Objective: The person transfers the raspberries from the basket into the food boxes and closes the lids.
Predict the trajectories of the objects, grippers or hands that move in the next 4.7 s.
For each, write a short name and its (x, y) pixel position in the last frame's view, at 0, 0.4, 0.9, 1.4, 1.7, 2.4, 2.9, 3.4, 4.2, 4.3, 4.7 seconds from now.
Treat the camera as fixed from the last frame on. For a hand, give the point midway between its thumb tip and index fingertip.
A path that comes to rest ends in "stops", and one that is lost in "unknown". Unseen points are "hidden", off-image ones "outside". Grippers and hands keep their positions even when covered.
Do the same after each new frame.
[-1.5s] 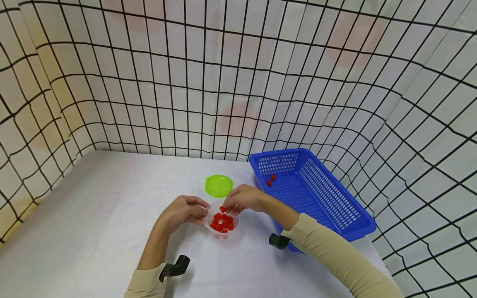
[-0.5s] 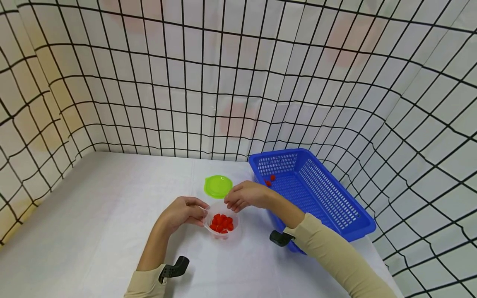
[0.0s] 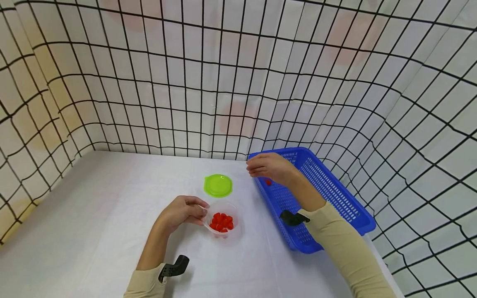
red raspberry: (272, 176) (272, 176) (272, 176) (272, 176) (272, 176) (272, 176) (273, 177) (273, 176) (274, 165) (274, 164) (266, 162)
right hand: (251, 165) (270, 161) (279, 167) (281, 171) (279, 173) (275, 174) (275, 175) (277, 174) (278, 162) (278, 161) (268, 161)

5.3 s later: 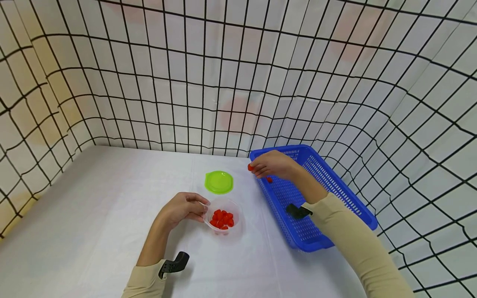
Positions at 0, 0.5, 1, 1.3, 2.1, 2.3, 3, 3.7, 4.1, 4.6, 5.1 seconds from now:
red raspberry: (250, 167) (237, 182) (230, 194) (227, 200) (225, 205) hidden hidden hidden hidden hidden hidden
right hand: (253, 166) (240, 181) (233, 193) (231, 199) (229, 202) (229, 202) (230, 201) (250, 170) (264, 162) (275, 162) (277, 170)

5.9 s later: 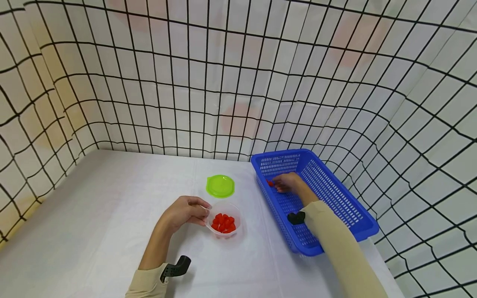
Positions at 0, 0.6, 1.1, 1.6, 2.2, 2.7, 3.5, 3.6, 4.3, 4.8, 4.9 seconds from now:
red raspberry: (271, 184) (271, 184) (271, 184) (272, 184) (272, 183) (274, 180) (270, 169) (267, 168) (241, 189) (231, 205) (230, 207)
right hand: (277, 180) (275, 181) (275, 182) (275, 182) (275, 181) (276, 178) (271, 169) (269, 168) (244, 189) (235, 205) (234, 206)

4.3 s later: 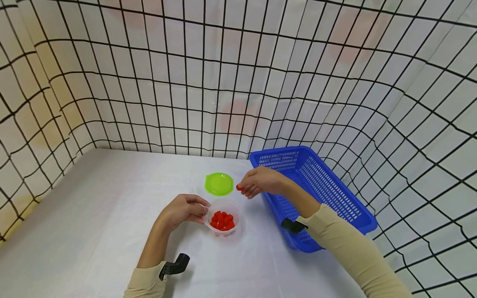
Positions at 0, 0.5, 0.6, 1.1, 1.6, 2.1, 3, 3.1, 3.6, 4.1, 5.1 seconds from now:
red raspberry: (239, 187) (229, 203) (229, 205) (228, 214) (228, 215) (228, 216) hidden hidden hidden hidden hidden
right hand: (242, 187) (233, 203) (232, 204) (231, 211) (231, 213) (231, 213) (237, 198) (239, 193) (255, 169) (270, 164) (273, 180)

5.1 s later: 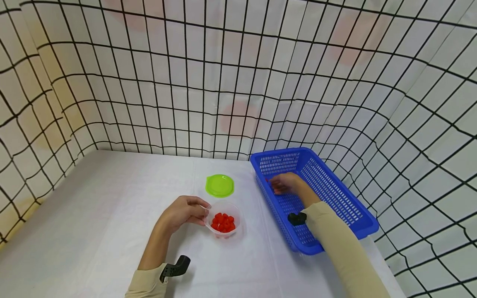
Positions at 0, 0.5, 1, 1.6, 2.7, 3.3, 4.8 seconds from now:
red raspberry: hidden hidden hidden hidden (272, 183) (275, 176) (245, 179)
right hand: (274, 181) (273, 183) (271, 185) (272, 185) (276, 181) (277, 175) (249, 178)

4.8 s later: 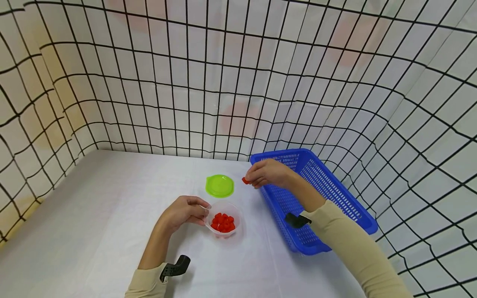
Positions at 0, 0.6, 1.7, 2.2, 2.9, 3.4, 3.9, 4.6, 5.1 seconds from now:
red raspberry: (245, 180) (232, 200) (230, 212) hidden hidden hidden hidden hidden hidden
right hand: (249, 178) (236, 197) (232, 206) (232, 205) (244, 177) (263, 161) (272, 166) (272, 174) (270, 177)

